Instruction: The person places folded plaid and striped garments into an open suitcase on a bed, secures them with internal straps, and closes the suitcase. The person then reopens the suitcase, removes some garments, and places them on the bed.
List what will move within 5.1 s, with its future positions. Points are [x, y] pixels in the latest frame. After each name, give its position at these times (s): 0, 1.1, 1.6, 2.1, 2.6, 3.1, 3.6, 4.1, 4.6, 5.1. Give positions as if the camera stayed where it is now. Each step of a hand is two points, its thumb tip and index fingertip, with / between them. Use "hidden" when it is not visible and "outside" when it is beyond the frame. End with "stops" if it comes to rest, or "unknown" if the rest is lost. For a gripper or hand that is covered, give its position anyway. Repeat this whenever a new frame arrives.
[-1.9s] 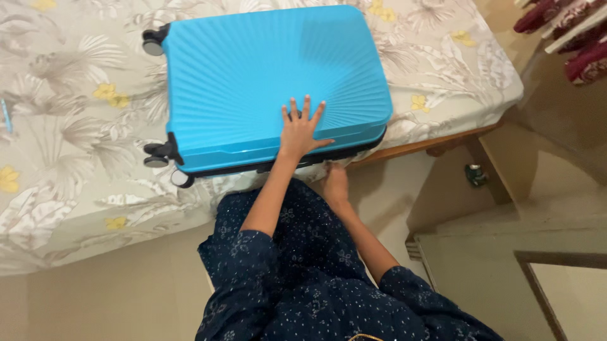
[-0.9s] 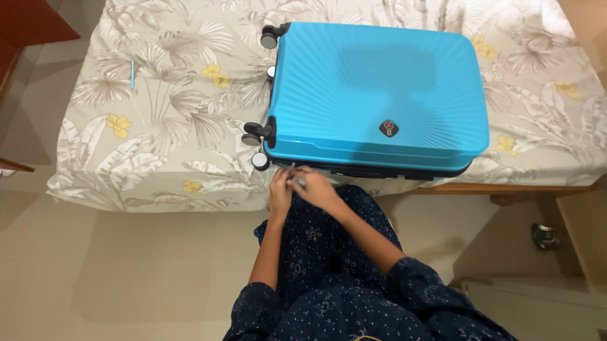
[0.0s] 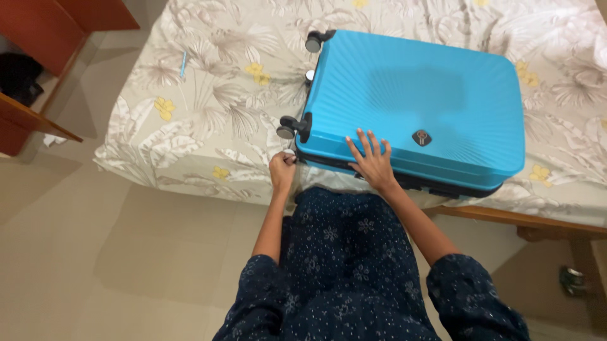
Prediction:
blue hard-shell suitcase lid: [414, 106] [414, 106] [414, 106] [416, 123] [413, 120] [413, 119] [443, 66] [457, 22] [443, 4] outside
left hand: [293, 158]/[293, 156] [300, 103]/[301, 101] [307, 66]/[311, 64] [317, 44]/[316, 44] [315, 40]/[315, 46] [306, 72]/[304, 75] [325, 181]/[330, 166] [366, 158]/[365, 130] stops
right hand: [349, 165]/[347, 139] [352, 158]/[348, 140] [356, 164]/[349, 148] [348, 189]/[359, 176] [358, 177]/[365, 173] [354, 173]/[363, 160] [392, 106]/[413, 89] [441, 21]/outside outside outside

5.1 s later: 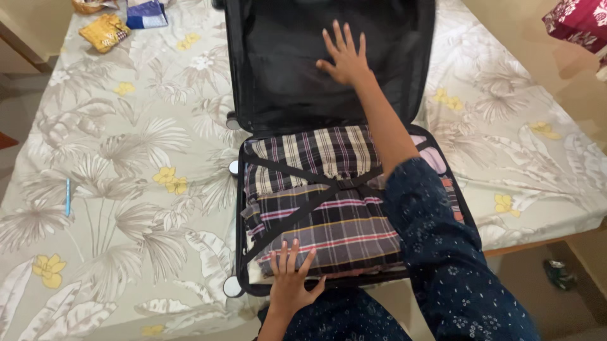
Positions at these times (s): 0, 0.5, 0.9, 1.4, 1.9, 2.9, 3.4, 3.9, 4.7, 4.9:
blue hard-shell suitcase lid: [327, 57] [325, 88] stops
black suitcase strap with buckle: [322, 185] [322, 185] [322, 185] [322, 185] [331, 181] [331, 178] [334, 179] [331, 176] [287, 168] [247, 160]
black suitcase strap with buckle: [360, 182] [360, 182] [360, 182] [360, 182] [364, 177] [365, 179] [359, 177] [357, 174] [426, 164] [471, 162]
left hand: [325, 276]/[312, 248] [329, 277]/[317, 248] [329, 284]/[320, 253] [324, 222]/[317, 214] [345, 183]/[336, 186] [345, 192]/[347, 179] [344, 189]/[345, 178] [345, 189]/[346, 177] [299, 177]/[293, 166] [256, 170]/[249, 161]
right hand: [318, 63]/[326, 31] [359, 248]/[363, 210] [360, 253]/[367, 221] [365, 254]/[367, 222] [360, 177]/[365, 184] [365, 185]/[371, 168] [359, 184]/[362, 188] [354, 181]/[359, 183] [439, 151]/[426, 156] [504, 140]/[472, 151]

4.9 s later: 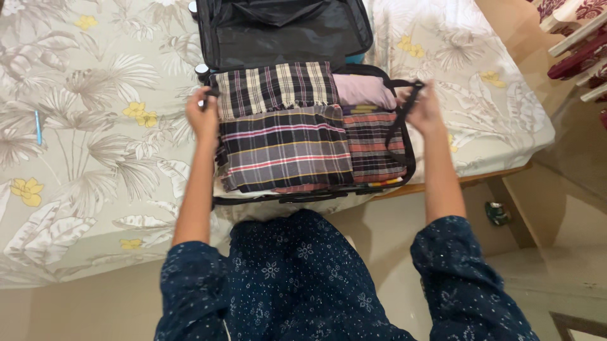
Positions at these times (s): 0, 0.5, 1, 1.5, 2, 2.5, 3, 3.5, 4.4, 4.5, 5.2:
black suitcase strap with buckle: [209, 95] [196, 140] stops
black suitcase strap with buckle: [411, 99] [414, 145] stops
left hand: [213, 98]/[207, 89] [111, 186]/[105, 191] [82, 243]/[49, 266] [282, 239]/[266, 220] [286, 245]/[272, 218] [290, 247]/[270, 218] [290, 246]/[270, 216] [289, 244]/[269, 217] [226, 204]/[214, 202] [223, 206]/[202, 205] [225, 210]/[206, 209]
right hand: [436, 75]/[409, 86] [474, 148]/[460, 158] [482, 167]/[500, 171] [363, 190]/[362, 186] [314, 188]/[308, 185] [299, 175]/[299, 177] [290, 174]/[286, 175] [287, 180]/[287, 177] [281, 192]/[280, 192] [279, 189]/[279, 193] [285, 190]/[292, 196]

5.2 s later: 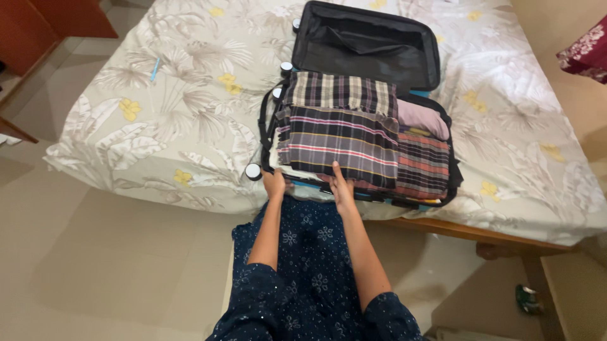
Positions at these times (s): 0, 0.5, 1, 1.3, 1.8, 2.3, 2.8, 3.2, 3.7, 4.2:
gray and black plaid cloth with pink stripes: [339, 146] [342, 146] [340, 147] [350, 143] [337, 169] [292, 171] [219, 162] [198, 138] [216, 138] [217, 143]
left hand: [279, 169]/[263, 166] [283, 171]/[265, 171] [282, 172]/[263, 170] [280, 174]/[269, 189] [248, 187]/[285, 183] [251, 210]/[254, 201] [191, 200]/[197, 194] [180, 160]/[185, 158] [198, 153]/[171, 163] [235, 151]/[218, 134]
right hand: [335, 165]/[337, 176] [333, 156]/[332, 156] [337, 153]/[344, 159] [351, 161]/[360, 157] [358, 182]/[354, 174] [308, 184]/[313, 172] [270, 194]/[266, 181] [281, 189]/[276, 178] [287, 189]/[283, 179] [298, 192]/[296, 182]

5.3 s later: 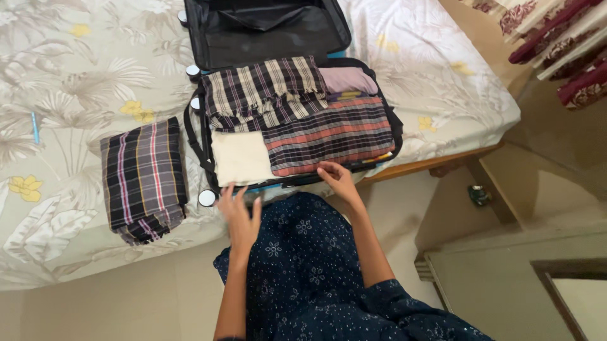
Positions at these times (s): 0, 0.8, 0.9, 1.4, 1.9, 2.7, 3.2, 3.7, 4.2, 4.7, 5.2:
coral and black plaid cloth: [329, 135] [329, 135] [329, 135] [329, 135] [334, 134] [342, 132] [350, 128] [373, 138] [347, 151] [266, 189] [204, 253]
left hand: [258, 201]/[244, 189] [291, 153]/[277, 134] [291, 154]/[277, 135] [292, 153]/[277, 133] [292, 152]/[277, 133] [277, 151]/[272, 134] [279, 152]/[270, 135] [253, 105]/[265, 96] [269, 133]/[290, 130] [207, 240]/[232, 221] [167, 290]/[197, 266]
right hand: [319, 171]/[320, 163] [364, 157]/[358, 156] [362, 149]/[357, 150] [356, 142]/[355, 142] [344, 136]/[353, 137] [349, 124]/[368, 124] [366, 119]/[385, 119] [402, 139]/[408, 133] [373, 153]/[370, 143] [279, 176]/[271, 171] [204, 229]/[219, 208]

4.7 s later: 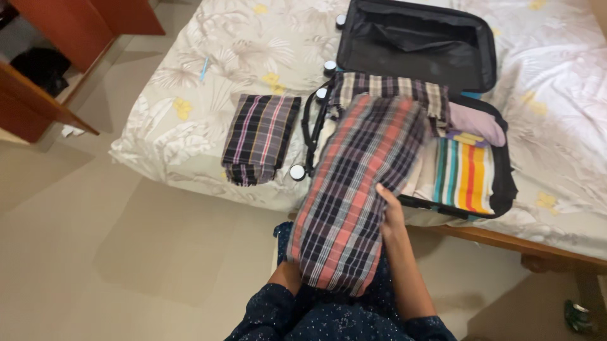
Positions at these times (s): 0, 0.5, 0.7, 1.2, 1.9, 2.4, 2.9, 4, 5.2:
coral and black plaid cloth: [357, 194] [279, 222] [265, 222] [259, 151] [260, 135] [257, 135] [259, 140] stops
left hand: [296, 210]/[319, 207] [249, 234]/[274, 229] [237, 233]/[262, 229] [222, 160]/[220, 157] [248, 134]/[236, 117] [275, 161]/[250, 121] [276, 162]/[253, 125] [279, 165]/[255, 125] [388, 145]/[391, 117]
right hand: [379, 187]/[371, 180] [297, 201]/[312, 190] [281, 199]/[292, 193] [272, 133]/[276, 129] [274, 114]/[298, 106] [248, 120]/[251, 101] [254, 126]/[256, 110] [400, 164]/[400, 161] [403, 150]/[389, 143]

